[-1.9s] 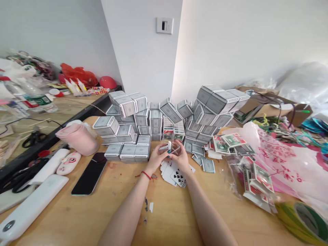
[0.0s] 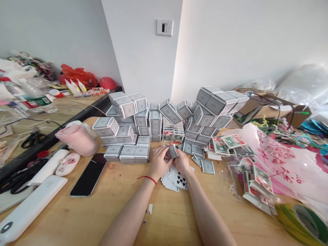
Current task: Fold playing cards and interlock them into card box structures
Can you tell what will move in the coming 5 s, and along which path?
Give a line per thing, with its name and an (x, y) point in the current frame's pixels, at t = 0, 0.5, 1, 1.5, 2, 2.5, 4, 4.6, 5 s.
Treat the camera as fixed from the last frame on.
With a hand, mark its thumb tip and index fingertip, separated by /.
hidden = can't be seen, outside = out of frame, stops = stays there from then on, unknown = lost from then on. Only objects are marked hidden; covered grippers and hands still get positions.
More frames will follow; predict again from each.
folded grey-backed playing card: (173, 152) (174, 152) (173, 153) (172, 154) (170, 152) (171, 153) (165, 154) (165, 155) (178, 145)
left hand: (171, 159)/(171, 147) (172, 159)/(172, 148) (171, 159)/(172, 148) (170, 160)/(172, 149) (168, 158)/(169, 147) (167, 159)/(170, 148) (160, 150)/(162, 152) (160, 148)/(160, 157) (163, 152)/(166, 155)
right hand: (177, 149)/(170, 147) (177, 149)/(172, 149) (177, 150)/(174, 151) (176, 151)/(174, 152) (176, 151)/(173, 148) (175, 150)/(173, 150) (167, 157)/(168, 157) (167, 157)/(168, 160) (183, 148)/(182, 151)

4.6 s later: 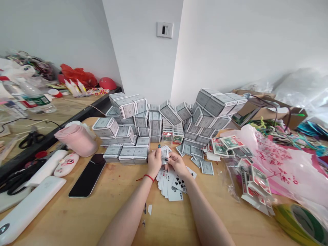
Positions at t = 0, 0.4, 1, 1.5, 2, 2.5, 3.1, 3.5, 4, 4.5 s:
folded grey-backed playing card: (165, 156) (178, 146) (186, 144) (182, 147) (176, 149) (178, 147) (178, 147) (177, 148) (177, 147) (168, 158)
pile of face-up playing cards: (172, 182) (172, 182) (169, 170) (171, 165) (171, 164) (171, 160) (165, 151) (164, 150) (162, 150) (160, 149)
left hand: (159, 148)/(160, 157) (163, 152)/(165, 156) (194, 194)/(194, 180) (175, 183)/(172, 162) (175, 179)/(170, 156) (175, 172)/(174, 156) (170, 160)/(168, 149) (164, 157)/(165, 148) (168, 157)/(169, 148) (167, 158)/(166, 152)
right hand: (167, 158)/(168, 161) (182, 149)/(181, 151) (190, 148)/(189, 149) (187, 148)/(186, 151) (180, 150)/(179, 153) (182, 149)/(181, 152) (182, 149)/(181, 152) (182, 149)/(181, 152) (181, 149)/(181, 151) (174, 153)/(174, 160)

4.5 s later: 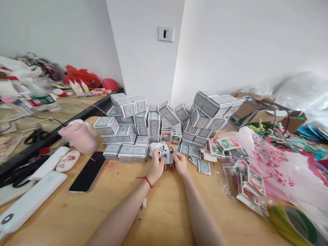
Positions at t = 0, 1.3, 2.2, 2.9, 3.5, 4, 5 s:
grey-backed playing card: hidden (166, 150) (174, 154) (173, 160) (171, 164) stops
left hand: (165, 157)/(164, 152) (158, 156)/(160, 149) (155, 153)/(159, 148) (155, 153)/(158, 149) (161, 154)/(161, 152) stops
right hand: (172, 152)/(172, 159) (172, 151)/(172, 156) (180, 156)/(180, 152) (179, 159)/(176, 155) (178, 162)/(173, 159) (177, 162)/(172, 159) (176, 162)/(171, 158)

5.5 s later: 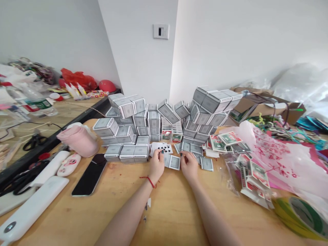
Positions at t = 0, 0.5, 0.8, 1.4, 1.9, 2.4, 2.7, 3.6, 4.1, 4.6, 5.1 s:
folded grey-backed playing card: (166, 160) (162, 157) (162, 155) (159, 148) (159, 148) (159, 148) (158, 148) (160, 150) (162, 153) (162, 154) (164, 156)
grey-backed playing card: (174, 163) (171, 157) (171, 155) (167, 144) (167, 145) (167, 145) (166, 145) (169, 150) (170, 154) (169, 156) (169, 159)
folded grey-backed playing card: (198, 159) (195, 154) (191, 149) (179, 151) (178, 151) (178, 151) (177, 151) (177, 154) (177, 157) (177, 159) (175, 161)
left hand: (162, 154)/(163, 151) (155, 151)/(158, 150) (158, 152)/(157, 149) (160, 151)/(155, 145) (159, 151)/(155, 145) (159, 152)/(155, 145) (158, 151)/(154, 145) (158, 151)/(157, 145) (158, 153)/(160, 146) (157, 152)/(159, 146) (159, 153)/(162, 146)
right hand: (184, 157)/(180, 154) (192, 151)/(200, 146) (190, 154)/(195, 147) (180, 157)/(186, 149) (179, 158)/(185, 150) (179, 158)/(184, 150) (179, 159)/(184, 150) (178, 160)/(181, 148) (173, 163)/(176, 150) (175, 165)/(175, 153) (173, 168)/(173, 155)

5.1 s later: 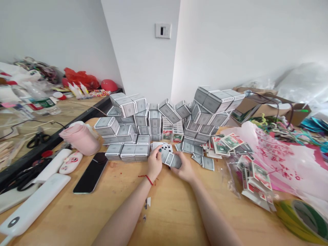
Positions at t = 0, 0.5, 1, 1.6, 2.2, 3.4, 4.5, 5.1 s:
folded grey-backed playing card: (164, 156) (165, 157) (165, 150) (166, 147) (167, 156) (164, 148) stops
folded grey-backed playing card: (176, 161) (175, 163) (174, 158) (170, 161) (169, 168) (165, 162) stops
grey-backed playing card: hidden hidden hidden hidden (173, 153) (177, 155) stops
left hand: (159, 153)/(162, 146) (162, 154)/(165, 149) (167, 155)/(165, 151) (167, 153)/(168, 159) (166, 156)/(169, 153) (158, 151)/(159, 147) stops
right hand: (174, 167)/(174, 155) (172, 168)/(173, 157) (170, 164)/(174, 152) (182, 152)/(177, 154) (177, 156)/(175, 152) (181, 153)/(180, 148) (187, 152)/(186, 148) (185, 152)/(184, 150)

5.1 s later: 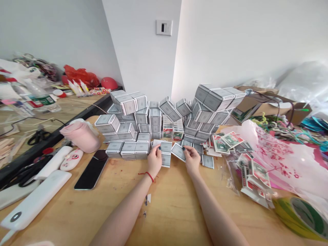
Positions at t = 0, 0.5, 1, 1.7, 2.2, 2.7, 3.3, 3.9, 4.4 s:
folded grey-backed playing card: (166, 147) (167, 149) (168, 149) (167, 150) (169, 151) (170, 152) (172, 152) (169, 149) (169, 149)
grey-backed playing card: (166, 154) (167, 155) (167, 156) (167, 157) (167, 158) (168, 159) (170, 160) (169, 156) (168, 156)
folded grey-backed playing card: (166, 161) (166, 162) (166, 163) (165, 164) (166, 165) (167, 166) (169, 167) (168, 164) (168, 163)
left hand: (159, 150)/(161, 145) (163, 151)/(162, 145) (163, 151)/(162, 145) (163, 151)/(162, 146) (164, 152)/(165, 147) (166, 153)/(167, 148) (168, 154)/(169, 148) (163, 152)/(164, 146) (162, 151)/(164, 146)
right hand: (185, 150)/(184, 148) (184, 150)/(183, 148) (184, 149)/(183, 146) (179, 151)/(176, 153) (180, 151)/(178, 154) (181, 150)/(178, 158) (184, 148)/(176, 154) (184, 154)/(181, 147) (185, 153)/(182, 151)

